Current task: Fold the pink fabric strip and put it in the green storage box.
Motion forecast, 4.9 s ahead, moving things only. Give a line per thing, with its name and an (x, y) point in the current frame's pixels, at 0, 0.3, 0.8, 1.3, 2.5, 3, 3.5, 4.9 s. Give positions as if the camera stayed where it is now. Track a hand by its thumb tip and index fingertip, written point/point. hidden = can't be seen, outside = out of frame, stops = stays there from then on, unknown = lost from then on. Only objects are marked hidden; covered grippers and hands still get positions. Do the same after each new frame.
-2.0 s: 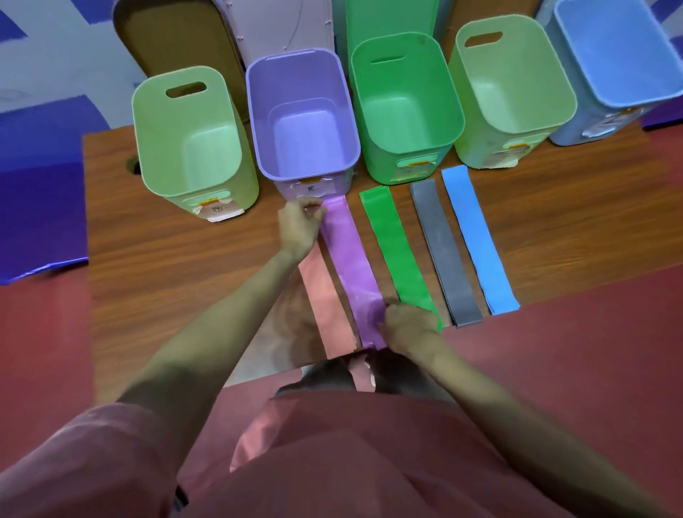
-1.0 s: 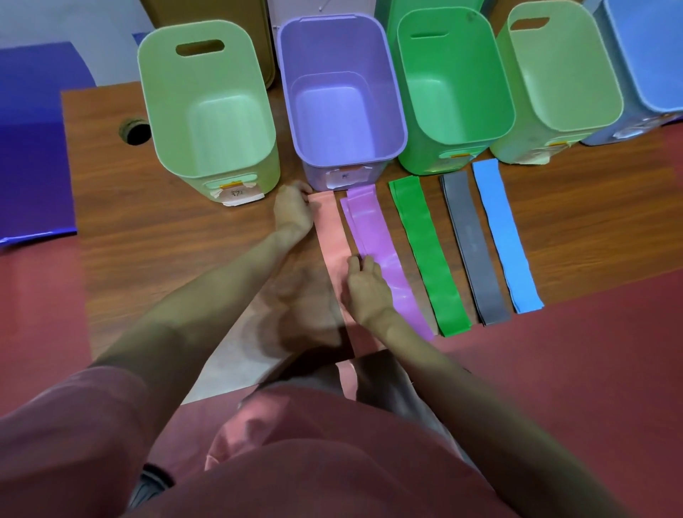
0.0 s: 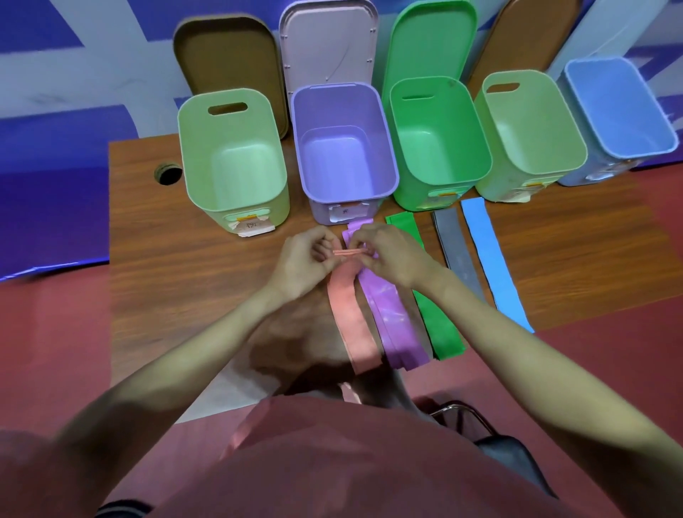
pink fabric strip: (348, 310) (359, 313) (384, 275) (368, 262) (368, 259) (374, 262) (363, 253) (305, 212)
left hand: (335, 259)/(339, 249) (345, 255)/(365, 257) (386, 255)/(408, 276) (358, 228)/(391, 233) (368, 231)/(367, 229) (379, 236)/(377, 220) (365, 246)/(358, 251) (297, 206)/(314, 181)
right hand: (362, 257)/(356, 252) (374, 259)/(369, 257) (413, 220)/(409, 215) (392, 250)/(388, 244) (392, 222)/(385, 200) (378, 220)/(378, 214) (390, 200)/(391, 194) (311, 226)/(316, 197)

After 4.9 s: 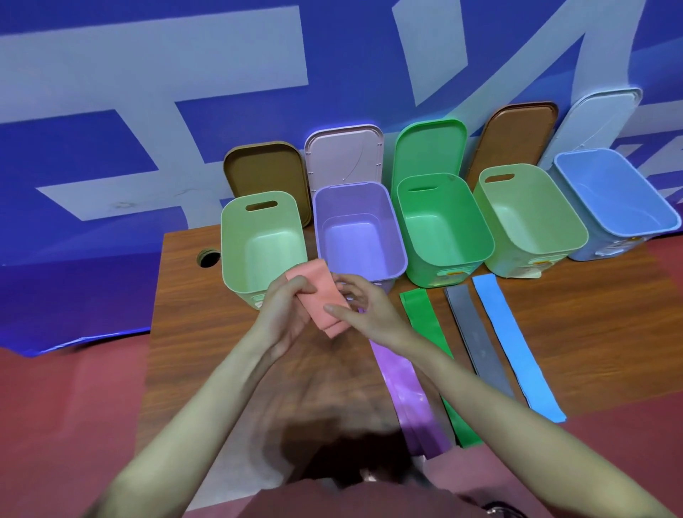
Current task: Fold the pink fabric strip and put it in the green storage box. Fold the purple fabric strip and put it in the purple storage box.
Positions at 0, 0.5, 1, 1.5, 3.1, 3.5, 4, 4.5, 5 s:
pink fabric strip: (320, 298) (266, 246) (265, 254) (271, 266) (277, 263) stops
purple fabric strip: (400, 378) (400, 378) (400, 378) (400, 378) (393, 359) (397, 369) (398, 368) (397, 374) (397, 368)
left hand: (313, 292)/(328, 270) (258, 238)/(272, 227) (272, 236)/(264, 237) (281, 246)/(270, 244) unknown
right hand: (326, 309)/(331, 282) (274, 256)/(283, 259) (265, 259)/(273, 257) (269, 270)/(272, 271) (380, 403)/(410, 366) (390, 414)/(417, 378) (395, 395)/(413, 364) (406, 379)/(408, 362) (410, 373)/(406, 355)

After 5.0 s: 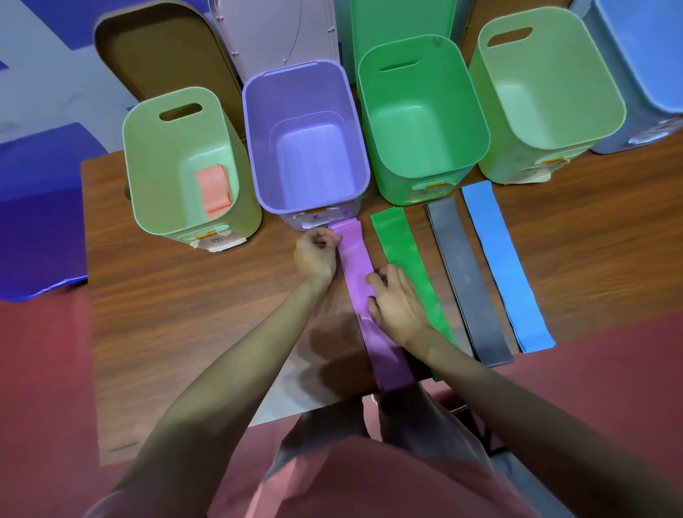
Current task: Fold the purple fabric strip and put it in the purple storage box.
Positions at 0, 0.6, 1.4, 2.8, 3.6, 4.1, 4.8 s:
purple fabric strip: (365, 303) (366, 303) (370, 311) (383, 282) (358, 291) (345, 294) (350, 298)
left hand: (336, 237)/(334, 237) (346, 232)/(334, 233) (353, 250)/(343, 245) (371, 240)/(405, 275) (326, 223)/(367, 246) (356, 260)/(361, 251) (363, 282)/(380, 262)
right hand: (379, 308)/(375, 288) (375, 293)/(369, 277) (372, 254)/(365, 205) (401, 211)/(399, 204) (375, 280)/(366, 275) (369, 284)/(348, 281) (352, 257)/(344, 243)

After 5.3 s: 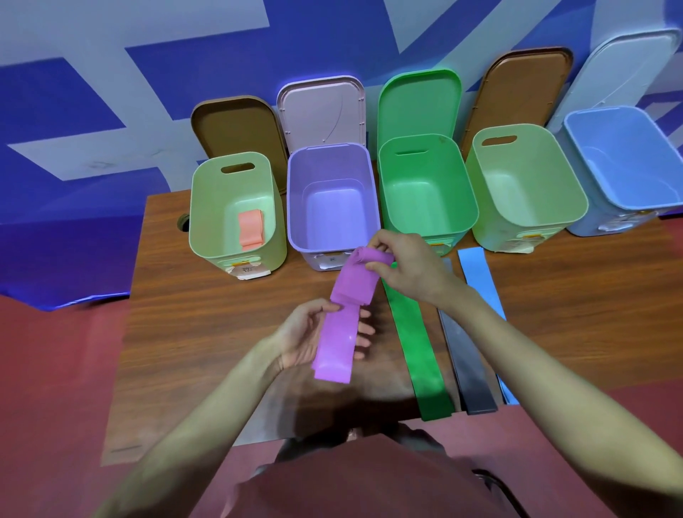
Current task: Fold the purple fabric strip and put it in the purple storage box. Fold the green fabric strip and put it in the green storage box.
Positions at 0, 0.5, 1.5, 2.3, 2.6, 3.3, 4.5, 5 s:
purple fabric strip: (345, 312) (326, 327) (336, 251) (325, 191) (334, 216) stops
green fabric strip: (414, 339) (414, 339) (414, 339) (414, 339) (414, 339) (414, 339) (416, 325) (417, 323)
left hand: (342, 311)/(368, 318) (307, 307)/(329, 304) (337, 244)/(351, 211) (320, 183)/(307, 177) (331, 205)/(325, 191) (321, 188)/(324, 177) unknown
right hand: (368, 265)/(371, 255) (342, 329)/(343, 323) (354, 267)/(346, 253) (330, 203)/(336, 216) (335, 226)/(340, 221) (343, 212)/(353, 211) (400, 342)/(429, 322) (399, 358)/(427, 339)

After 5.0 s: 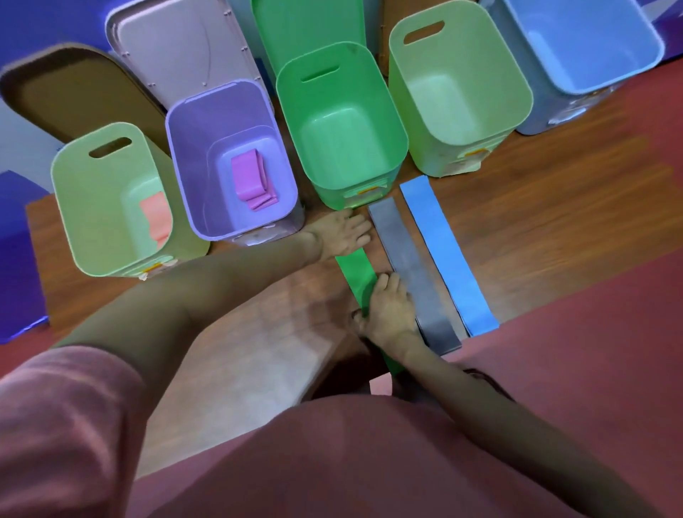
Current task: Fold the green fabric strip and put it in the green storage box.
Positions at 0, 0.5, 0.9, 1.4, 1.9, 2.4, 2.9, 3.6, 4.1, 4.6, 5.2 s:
green fabric strip: (364, 285) (364, 286) (366, 293) (370, 293) (374, 303) (377, 311) (386, 298) (391, 280) (384, 277) (376, 276) (385, 275)
right hand: (356, 321)/(382, 294) (357, 302)/(379, 282) (380, 290)/(370, 274) (377, 284)/(367, 268) (371, 257)/(376, 230) (370, 253)/(366, 245) (397, 230)/(391, 228) (406, 225)/(400, 219) (407, 285)/(398, 279) (401, 244)/(393, 228) (391, 243)/(390, 235)

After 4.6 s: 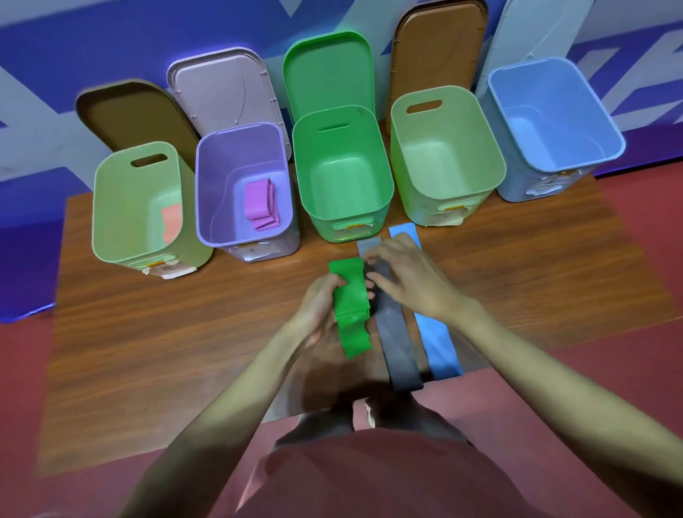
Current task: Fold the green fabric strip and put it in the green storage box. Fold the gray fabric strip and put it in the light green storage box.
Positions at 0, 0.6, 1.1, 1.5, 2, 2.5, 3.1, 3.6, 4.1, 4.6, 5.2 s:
green fabric strip: (351, 304) (355, 302) (356, 286) (348, 313) (342, 291) (349, 236) (339, 168) (343, 192) stops
left hand: (345, 285)/(365, 280) (356, 291)/(372, 279) (343, 295)/(374, 301) (327, 275)/(356, 288) (339, 286)/(345, 269) (343, 233)/(352, 205) (325, 157)/(331, 144) (334, 174)/(340, 173) (324, 157)/(330, 151) (307, 198)/(306, 191) (367, 250)/(354, 252)
right hand: (369, 273)/(365, 258) (359, 269)/(359, 263) (367, 236)/(366, 228) (356, 300)/(359, 293) (356, 314)/(365, 308) (359, 254)/(360, 231) (339, 175)/(360, 166) (345, 202)/(359, 192) (345, 189)/(360, 190) (388, 196)/(392, 186) (398, 301)/(395, 295)

